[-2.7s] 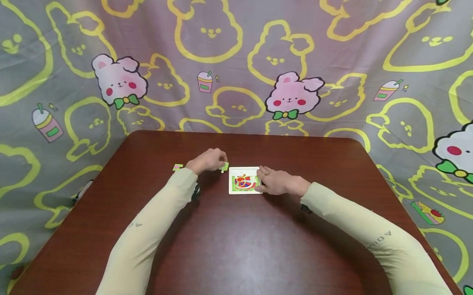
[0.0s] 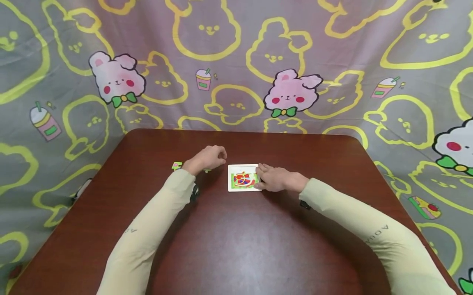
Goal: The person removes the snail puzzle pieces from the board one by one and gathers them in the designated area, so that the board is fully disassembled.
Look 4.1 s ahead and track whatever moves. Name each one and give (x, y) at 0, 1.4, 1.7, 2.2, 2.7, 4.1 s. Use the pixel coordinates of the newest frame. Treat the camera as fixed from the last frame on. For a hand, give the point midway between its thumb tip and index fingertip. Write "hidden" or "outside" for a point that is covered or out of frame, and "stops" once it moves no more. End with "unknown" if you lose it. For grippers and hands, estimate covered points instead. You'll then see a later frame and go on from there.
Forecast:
left hand: (225, 160) (237, 179) stops

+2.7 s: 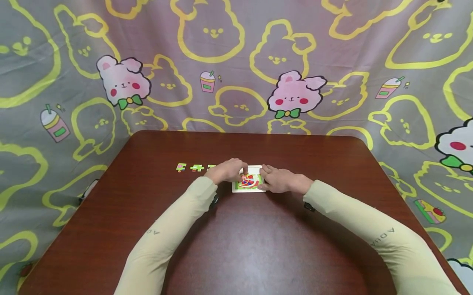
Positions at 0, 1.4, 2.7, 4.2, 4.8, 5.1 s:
green and red edge puzzle piece: (241, 177) (242, 178) (212, 168) (181, 176) (179, 179) (178, 179)
left hand: (243, 178) (243, 180) (212, 166) (179, 175) (177, 177) (177, 179)

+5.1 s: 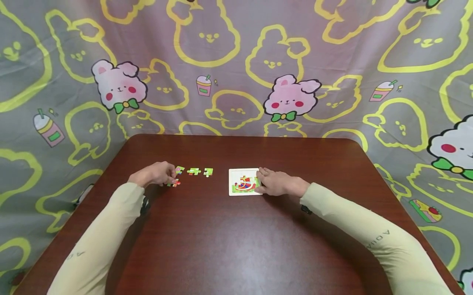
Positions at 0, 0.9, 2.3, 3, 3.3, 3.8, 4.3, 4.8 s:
left hand: (173, 182) (195, 167) (241, 168) (244, 179) (244, 178) stops

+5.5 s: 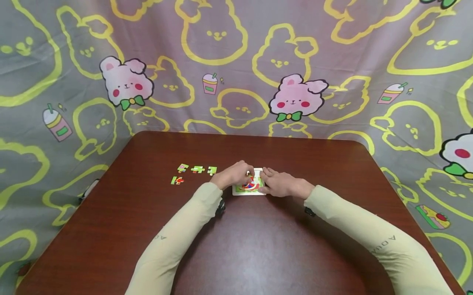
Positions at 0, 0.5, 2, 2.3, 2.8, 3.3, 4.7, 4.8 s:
red and purple center puzzle piece: (249, 180) (249, 179) (244, 176) (239, 175) (229, 172) (216, 170) (192, 179) (192, 180)
left hand: (252, 179) (252, 179) (247, 176) (241, 173) (232, 170) (219, 169) (196, 176) (195, 176)

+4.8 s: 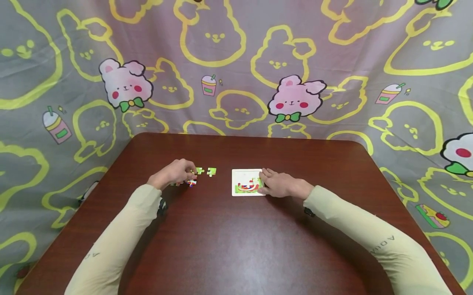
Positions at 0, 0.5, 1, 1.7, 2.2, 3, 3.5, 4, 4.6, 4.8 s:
left hand: (195, 177) (196, 178) (196, 179) (208, 171) (227, 169) (251, 173) (255, 178) stops

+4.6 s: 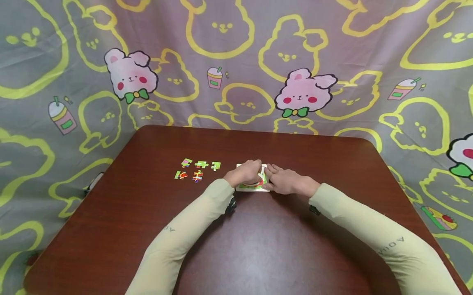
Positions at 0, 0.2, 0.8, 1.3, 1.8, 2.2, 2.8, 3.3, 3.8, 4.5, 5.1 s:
green and cream edge puzzle piece: (262, 176) (262, 177) (263, 176) (262, 173) (250, 168) (240, 172) (233, 172) (223, 169) (221, 174) (219, 180) (216, 180)
left hand: (260, 177) (260, 176) (260, 178) (260, 175) (248, 169) (239, 172) (232, 174) (223, 173) (222, 174) (217, 181) (214, 183)

